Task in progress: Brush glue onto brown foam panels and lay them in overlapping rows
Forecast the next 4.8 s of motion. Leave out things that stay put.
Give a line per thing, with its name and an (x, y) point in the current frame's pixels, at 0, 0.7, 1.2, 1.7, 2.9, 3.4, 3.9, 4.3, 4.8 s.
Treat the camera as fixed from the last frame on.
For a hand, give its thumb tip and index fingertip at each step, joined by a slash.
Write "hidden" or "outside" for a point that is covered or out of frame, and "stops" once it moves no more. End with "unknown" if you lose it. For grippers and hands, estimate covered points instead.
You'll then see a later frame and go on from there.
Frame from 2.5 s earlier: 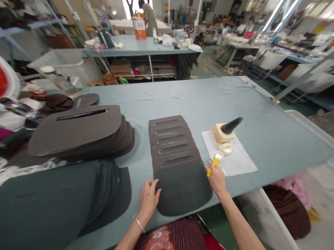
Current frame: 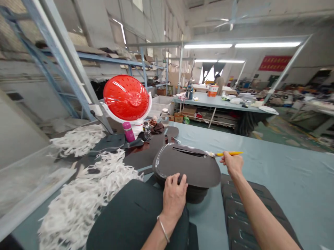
yellow-handled glue brush: (225, 154) (174, 180) (187, 154) (232, 161) (233, 158) (239, 176) (322, 235) outside outside
brown slotted foam panel: (187, 165) (187, 165) (187, 165) (187, 165) (187, 165) (189, 162) (269, 235) outside outside
left hand: (184, 184)/(186, 175) (164, 159)/(167, 155) (182, 169)/(183, 164) (183, 168)/(184, 165) (184, 168)/(186, 166) (212, 164)/(210, 163) (286, 225)/(281, 216) outside outside
right hand: (223, 153)/(221, 156) (176, 183)/(174, 181) (189, 154)/(188, 153) (230, 160)/(229, 158) (229, 155)/(227, 154) (230, 169)/(230, 167) (319, 228)/(303, 221) outside outside

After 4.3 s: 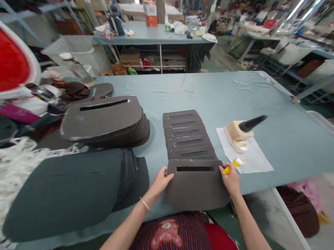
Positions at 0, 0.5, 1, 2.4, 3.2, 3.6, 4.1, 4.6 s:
yellow-handled glue brush: (231, 167) (227, 162) (225, 160) (225, 161) (195, 169) (223, 165) (256, 158) (257, 147)
left hand: (174, 174)/(173, 171) (176, 178)/(173, 167) (174, 176)/(174, 167) (175, 176)/(175, 167) (174, 180)/(175, 172) (176, 182)/(177, 175) (178, 181)/(179, 175) (171, 179)/(168, 185)
right hand: (220, 166)/(224, 167) (219, 163)/(220, 163) (217, 162)/(218, 161) (217, 162)/(219, 161) (194, 170)/(193, 169) (219, 164)/(219, 166) (253, 156)/(252, 156) (255, 146)/(253, 147)

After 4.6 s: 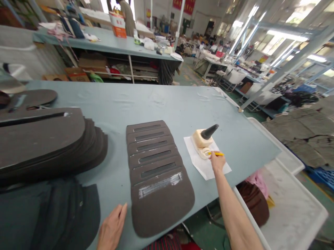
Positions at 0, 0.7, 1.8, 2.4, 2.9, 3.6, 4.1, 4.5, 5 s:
yellow-handled glue brush: (215, 153) (148, 197) (179, 164) (169, 165) (174, 160) (160, 152) (172, 149) (151, 154) (170, 150)
left hand: (127, 209)/(123, 218) (136, 209)/(135, 200) (134, 191)/(135, 186) (133, 186)/(133, 182) (133, 181)/(134, 175) (133, 173)/(135, 168) (133, 172)/(135, 166) stops
right hand: (213, 153)/(213, 153) (147, 200)/(144, 199) (175, 163)/(176, 164) (166, 165)/(166, 166) (169, 159)/(170, 161) (158, 153)/(158, 153) (168, 149)/(168, 149) (148, 156)/(147, 156) (172, 149)/(172, 150)

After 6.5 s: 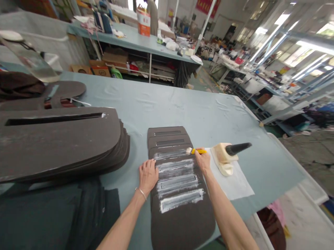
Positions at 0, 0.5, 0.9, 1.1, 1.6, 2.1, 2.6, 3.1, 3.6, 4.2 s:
yellow-handled glue brush: (196, 151) (246, 173) (228, 167) (219, 164) (164, 139) (181, 136) (180, 139) (175, 142) (168, 146) (159, 141)
left hand: (156, 168)/(157, 162) (150, 159)/(149, 167) (151, 157)/(151, 154) (151, 157)/(151, 152) (152, 151)/(153, 146) (153, 150)/(154, 146) (152, 151)/(154, 147) (154, 157)/(156, 152) (153, 157)/(156, 152) (153, 153)/(156, 150)
right hand: (198, 152)/(197, 151) (247, 171)/(242, 172) unknown

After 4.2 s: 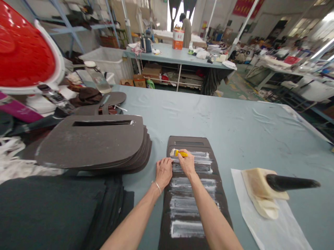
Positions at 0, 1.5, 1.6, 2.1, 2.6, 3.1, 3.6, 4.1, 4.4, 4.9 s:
yellow-handled glue brush: (178, 153) hidden (301, 242) (186, 176) (202, 169) (216, 171) (180, 173) (219, 174) (188, 185) (218, 193)
left hand: (171, 165)/(175, 162) (162, 178)/(162, 177) (162, 179)/(162, 176) (172, 186)/(176, 181) (171, 179)/(175, 175) (168, 179)/(175, 175) (167, 185)/(173, 181) (168, 188)/(173, 182) (167, 194)/(171, 188) (166, 201)/(171, 194)

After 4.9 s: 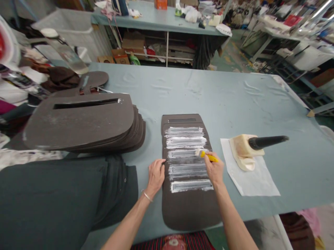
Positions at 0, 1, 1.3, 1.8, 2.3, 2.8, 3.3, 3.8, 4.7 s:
yellow-handled glue brush: (207, 156) (206, 174) (178, 182) (205, 187) (229, 194) (230, 191) (219, 170) (277, 179) hidden
left hand: (163, 167)/(167, 162) (167, 190)/(170, 182) (167, 190)/(170, 182) (164, 194)/(166, 185) (167, 203)/(169, 194) (168, 203)/(169, 195) (169, 176)/(173, 169) (166, 167)/(164, 170) (168, 130)/(168, 127)
right hand: (205, 157)/(203, 156) (206, 173)/(204, 173) (188, 182)/(185, 180) (205, 188)/(204, 186) (223, 193)/(222, 192) (226, 190)/(225, 189) (219, 171)/(217, 170) (281, 180)/(277, 180) unknown

